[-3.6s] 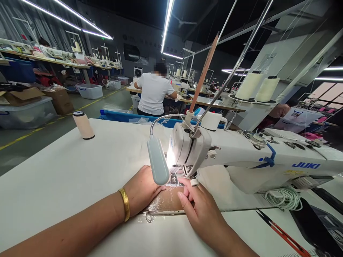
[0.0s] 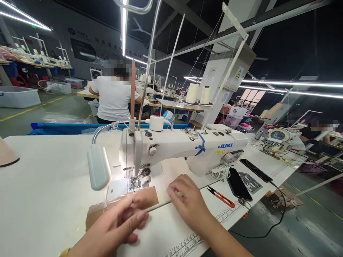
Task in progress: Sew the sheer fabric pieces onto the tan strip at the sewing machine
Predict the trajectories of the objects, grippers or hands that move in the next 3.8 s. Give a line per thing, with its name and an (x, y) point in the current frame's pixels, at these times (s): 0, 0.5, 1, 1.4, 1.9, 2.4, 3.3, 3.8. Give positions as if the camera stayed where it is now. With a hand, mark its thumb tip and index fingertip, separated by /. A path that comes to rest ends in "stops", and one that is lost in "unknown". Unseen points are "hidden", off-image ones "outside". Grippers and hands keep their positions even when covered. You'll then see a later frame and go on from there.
sheer white fabric piece: (173, 180) (128, 221) (126, 227) (130, 220) outside (134, 251) outside (119, 222)
right hand: (170, 191)/(168, 198) (149, 233)/(142, 235) (144, 242)/(145, 251) (137, 220)/(130, 223) outside outside (118, 245)/(113, 227) (117, 214)/(131, 215)

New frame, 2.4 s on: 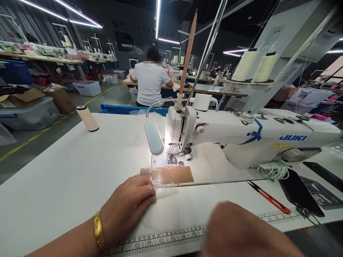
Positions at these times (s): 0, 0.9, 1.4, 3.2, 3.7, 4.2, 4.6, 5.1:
sheer white fabric piece: (174, 207) (164, 205) (164, 183) (166, 183) stops
left hand: (153, 192)/(152, 203) (167, 190)/(159, 200) (165, 175)/(156, 181) (168, 172)/(165, 174) unknown
right hand: (194, 228)/(181, 217) (171, 198)/(161, 184) (163, 176)/(171, 181) (167, 170)/(171, 175) (168, 171)/(169, 171) (171, 166)/(174, 174) (173, 163)/(176, 175) (170, 169)/(171, 172)

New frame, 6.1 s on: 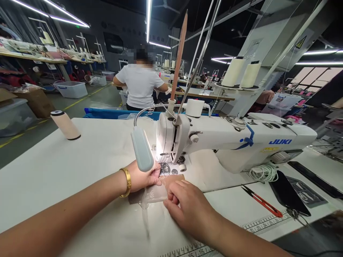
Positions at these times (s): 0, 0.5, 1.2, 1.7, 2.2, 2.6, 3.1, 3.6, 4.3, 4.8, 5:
sheer white fabric piece: (153, 200) (154, 190) (157, 186) (158, 183) (159, 181) (160, 181) (160, 179) (162, 177) (162, 175) (153, 164) (153, 164)
left hand: (160, 183)/(152, 180) (154, 167)/(151, 175) (158, 182)/(159, 168) (159, 182)/(159, 171) (157, 181)/(159, 187) (155, 182)/(159, 191) (155, 182)/(159, 192) (155, 176)/(158, 184) (155, 173)/(157, 175) (147, 172)/(154, 159) (147, 173)/(155, 165)
right hand: (171, 198)/(175, 203) (173, 192)/(162, 195) (169, 192)/(163, 193) (168, 192)/(161, 191) (167, 191)/(161, 189) (167, 191)/(160, 187) (169, 189)/(160, 189) (172, 184)/(163, 183) (174, 182)/(167, 172) (205, 179)/(200, 172) (209, 177)/(209, 180)

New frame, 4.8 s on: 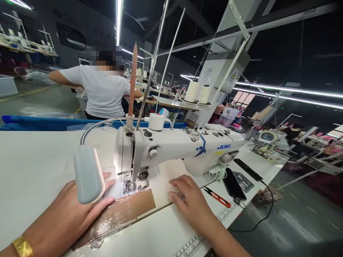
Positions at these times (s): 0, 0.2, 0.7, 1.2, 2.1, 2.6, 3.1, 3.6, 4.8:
sheer white fabric piece: (114, 187) (114, 188) (113, 194) hidden hidden hidden hidden hidden hidden
sheer white fabric piece: hidden (173, 176) (174, 178) (163, 202) (136, 220) (136, 222) (129, 226) (110, 251) (115, 228)
left hand: (104, 199)/(116, 181) (105, 200)/(117, 187) (110, 200)/(115, 196) (129, 216)/(134, 206) (109, 236)/(123, 236) (116, 239)/(124, 231) (118, 231)/(111, 249) (111, 221)/(95, 243) (116, 209)/(99, 230)
right hand: (172, 193)/(167, 186) (177, 188)/(176, 192) (178, 184)/(178, 190) (164, 215)/(157, 217) (149, 242)/(139, 242) (149, 247)/outside outside (106, 249)/(110, 231) (118, 222)/(126, 219)

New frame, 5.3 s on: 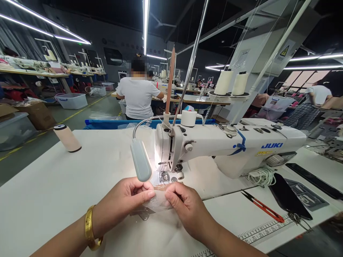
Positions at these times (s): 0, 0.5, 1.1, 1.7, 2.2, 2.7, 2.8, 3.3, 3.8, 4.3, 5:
sheer white fabric piece: (159, 205) (159, 205) (158, 208) (153, 208) (150, 200) (158, 196) (158, 196) (159, 194) (158, 192) (159, 191) (160, 187)
left hand: (158, 190)/(149, 202) (160, 192)/(149, 202) (158, 198)/(149, 205) (161, 193)/(154, 189) (150, 169)/(146, 177) (156, 189)/(156, 184) (157, 188)/(157, 182) (157, 187)/(158, 181) (157, 187)/(157, 185) (153, 190)/(157, 197) (157, 189)/(162, 197)
right hand: (165, 190)/(170, 205) (164, 193)/(170, 202) (166, 196)/(170, 208) (171, 208)/(176, 212) (174, 199)/(164, 204) (173, 200)/(166, 208) (172, 200)/(167, 207) (171, 199)/(164, 204) (170, 200)/(164, 203) (169, 199)/(161, 197) (171, 194)/(161, 191)

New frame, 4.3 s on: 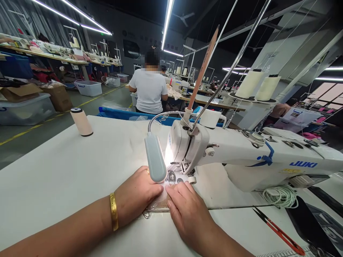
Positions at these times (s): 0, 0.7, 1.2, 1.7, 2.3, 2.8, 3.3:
right hand: (173, 200)/(165, 196) (176, 196)/(166, 190) (177, 197)/(167, 196) (177, 199)/(164, 195) (177, 198)/(166, 191) (177, 199)/(166, 197) (176, 194)/(167, 189)

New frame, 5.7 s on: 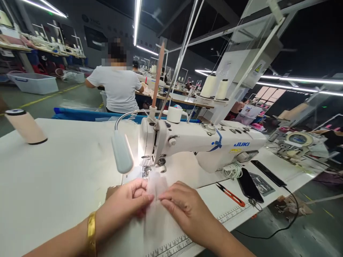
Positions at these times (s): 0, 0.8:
sheer white fabric piece: (155, 203) (145, 202)
left hand: (159, 194)/(152, 195) (129, 207)/(123, 222)
right hand: (168, 194)/(163, 201) (158, 207)/(156, 214)

